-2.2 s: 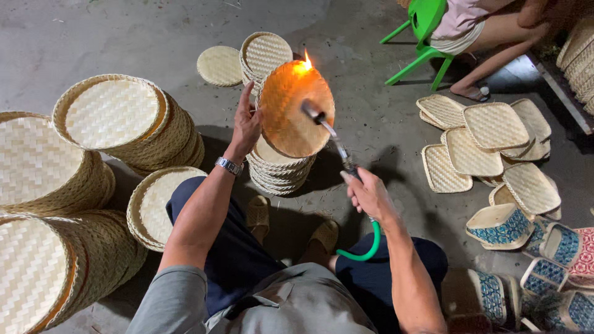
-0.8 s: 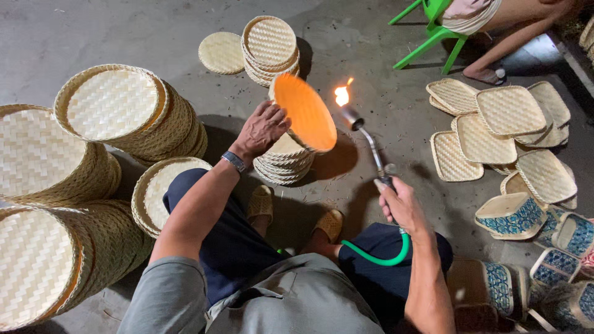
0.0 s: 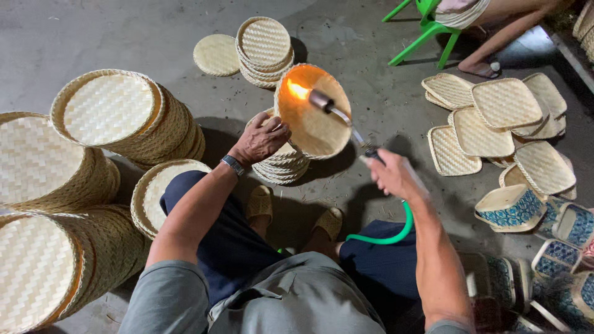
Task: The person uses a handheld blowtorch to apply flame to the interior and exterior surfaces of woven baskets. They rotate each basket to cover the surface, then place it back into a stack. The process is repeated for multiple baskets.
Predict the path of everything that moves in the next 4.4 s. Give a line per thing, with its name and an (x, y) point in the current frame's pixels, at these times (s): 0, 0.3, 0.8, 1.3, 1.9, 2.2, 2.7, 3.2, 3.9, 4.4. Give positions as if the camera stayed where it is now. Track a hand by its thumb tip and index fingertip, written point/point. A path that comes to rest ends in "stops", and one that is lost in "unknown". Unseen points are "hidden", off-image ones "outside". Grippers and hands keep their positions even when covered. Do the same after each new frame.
blowtorch with green hose: (362, 146) (397, 150) (355, 152) (351, 151) (341, 148) (331, 158) (336, 169) (336, 166) (368, 151) (372, 154)
round woven bamboo basket: (314, 111) (297, 103) (284, 104) (285, 105) (288, 98) (279, 93) (256, 72) (256, 62) (262, 64) (269, 80)
left hand: (281, 142)/(289, 134) (277, 125)/(279, 123) (272, 110)/(266, 106) (257, 101)/(261, 112) (257, 99)/(264, 102) (249, 94)/(258, 92) (218, 85)/(227, 75) (211, 83)/(219, 73) (209, 77)/(217, 69) (216, 76)/(224, 73)
right hand: (367, 160)/(371, 169) (395, 165)/(397, 176) (357, 171)/(356, 177) (352, 168)/(352, 176) (342, 165)/(345, 177) (334, 176)/(338, 184) (339, 184)/(341, 192) (342, 183)/(342, 189) (369, 167)/(371, 175) (374, 168)/(375, 176)

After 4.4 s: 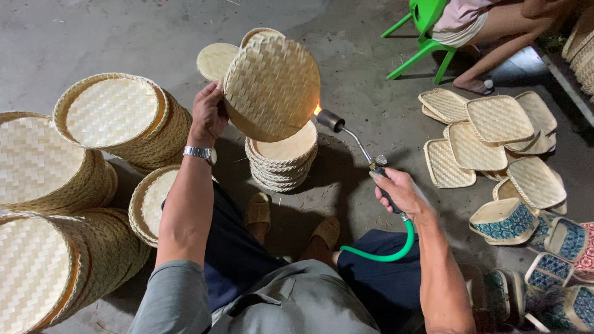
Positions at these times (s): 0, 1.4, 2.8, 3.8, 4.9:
blowtorch with green hose: (371, 162) (360, 147) (346, 145) (367, 128) (361, 142)
round woven bamboo basket: (272, 88) (276, 106) (277, 101) stops
left hand: (220, 83)/(228, 80) (240, 91)/(249, 92) (249, 95)/(258, 92) (237, 93)/(246, 87) (239, 89)/(248, 86)
right hand: (373, 176)/(374, 184) (362, 163)/(364, 173) (350, 158)/(355, 170) (370, 141)/(372, 153) (359, 155)/(360, 165)

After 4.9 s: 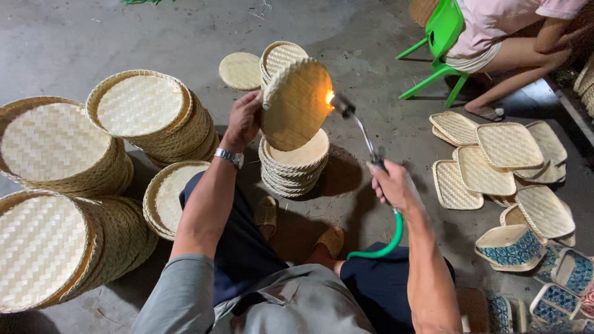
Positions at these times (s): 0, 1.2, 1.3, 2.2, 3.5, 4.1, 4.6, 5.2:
blowtorch with green hose: (373, 154) (385, 149) (385, 149) (377, 155) (368, 163) (364, 175) (366, 178) (350, 187)
round woven bamboo basket: (296, 104) (190, 182) (189, 186) (178, 188) stops
round woven bamboo basket: (296, 153) (296, 153) (296, 153) (296, 153) (296, 153) (293, 144) (296, 149) (296, 87)
left hand: (261, 94)/(269, 92) (224, 219)/(226, 206) (219, 222)/(223, 207) (210, 201)/(188, 184) (295, 126)/(291, 134) (277, 162)/(261, 164) (273, 160)/(263, 158) (272, 108)/(262, 105)
right hand: (370, 166)/(371, 176) (383, 165)/(385, 174) (383, 166)/(385, 174) (375, 171)/(377, 183) (362, 176)/(363, 185) (359, 189)/(360, 199) (361, 192)/(361, 199) (349, 203)/(349, 207)

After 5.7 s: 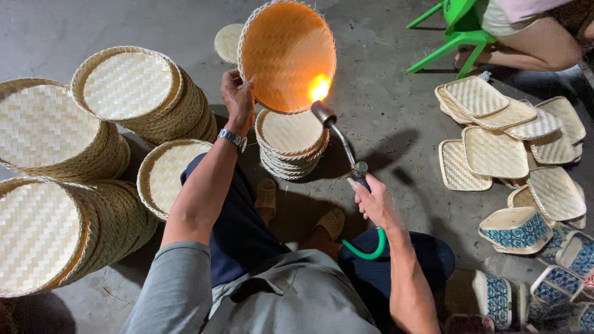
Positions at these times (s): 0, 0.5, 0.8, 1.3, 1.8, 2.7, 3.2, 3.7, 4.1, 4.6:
blowtorch with green hose: (355, 166) (351, 166) (365, 153) (368, 146) (367, 142) (368, 127) (351, 119) (360, 122) (368, 126) (354, 152)
round woven bamboo basket: (288, 58) (280, 57) (281, 57) (282, 63) (282, 75) (283, 86) (288, 91) (284, 94) (286, 91) (297, 80)
left hand: (253, 76)/(244, 73) (248, 79)/(240, 77) (249, 79)/(240, 77) (245, 80)/(240, 71) (243, 78)/(239, 68) (243, 81)/(244, 69) (253, 82)/(253, 72) (252, 81)/(252, 72) (253, 83)/(251, 72) (262, 88)/(256, 79)
right hand: (353, 183)/(353, 188) (350, 184)/(351, 191) (361, 169)/(363, 179) (365, 160)/(368, 171) (364, 157)/(368, 169) (367, 142)/(370, 153) (351, 132)/(353, 144) (360, 137)/(363, 149) (366, 141)/(366, 150) (352, 167)/(352, 175)

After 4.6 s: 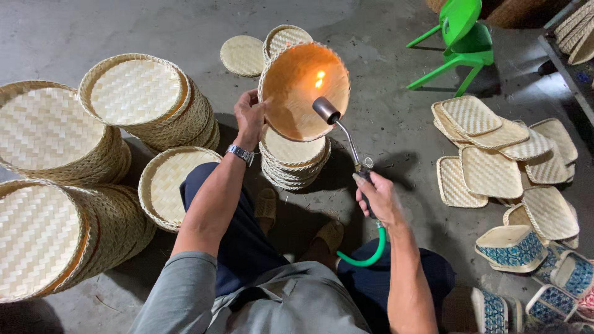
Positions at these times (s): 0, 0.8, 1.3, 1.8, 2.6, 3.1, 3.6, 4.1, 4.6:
blowtorch with green hose: (358, 163) (401, 141) (418, 144) (402, 149) (357, 175) (350, 184) (364, 177) (371, 170) (375, 161)
round woven bamboo basket: (303, 92) (337, 101) (349, 153) (339, 173) (315, 100) (299, 79) (289, 74) (290, 76) (293, 84)
left hand: (268, 99)/(263, 90) (291, 127)/(288, 120) (286, 104)/(282, 93) (324, 132)/(329, 129) (278, 102)/(278, 97) (260, 93)/(259, 85) (249, 89)/(248, 86) (249, 88)/(248, 85) (255, 91)/(253, 86)
right hand: (357, 178)/(356, 186) (382, 148)/(382, 156) (393, 167)/(401, 167) (387, 171)/(393, 171) (356, 189)/(357, 202) (350, 198)/(355, 211) (364, 192)/(362, 204) (371, 183)/(376, 200) (371, 172)/(375, 190)

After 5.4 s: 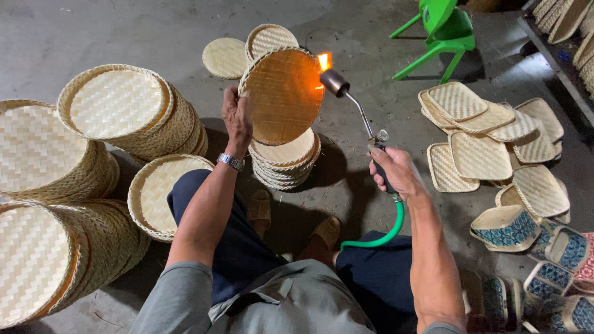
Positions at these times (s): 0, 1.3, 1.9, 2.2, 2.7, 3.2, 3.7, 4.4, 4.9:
blowtorch with green hose: (372, 137) (354, 155) (371, 156) (387, 162) (356, 160) (337, 161) (347, 161) (364, 139) (353, 147)
round woven bamboo basket: (282, 96) (294, 100) (291, 148) (301, 150) (288, 106) (281, 85) (280, 81) (290, 91) (280, 91)
left hand: (245, 95)/(244, 91) (255, 104)/(248, 87) (276, 139)/(270, 121) (276, 151)/(283, 133) (275, 111)/(270, 115) (244, 92)/(250, 95) (242, 96)/(247, 94) (246, 96)/(250, 102) (250, 92)/(255, 102)
right hand: (374, 150)/(369, 159) (353, 167)/(353, 180) (371, 172)/(365, 179) (384, 175)/(377, 184) (351, 175)/(355, 188) (338, 178)/(344, 192) (345, 175)/(349, 188) (360, 148)/(360, 164) (351, 161)/(357, 179)

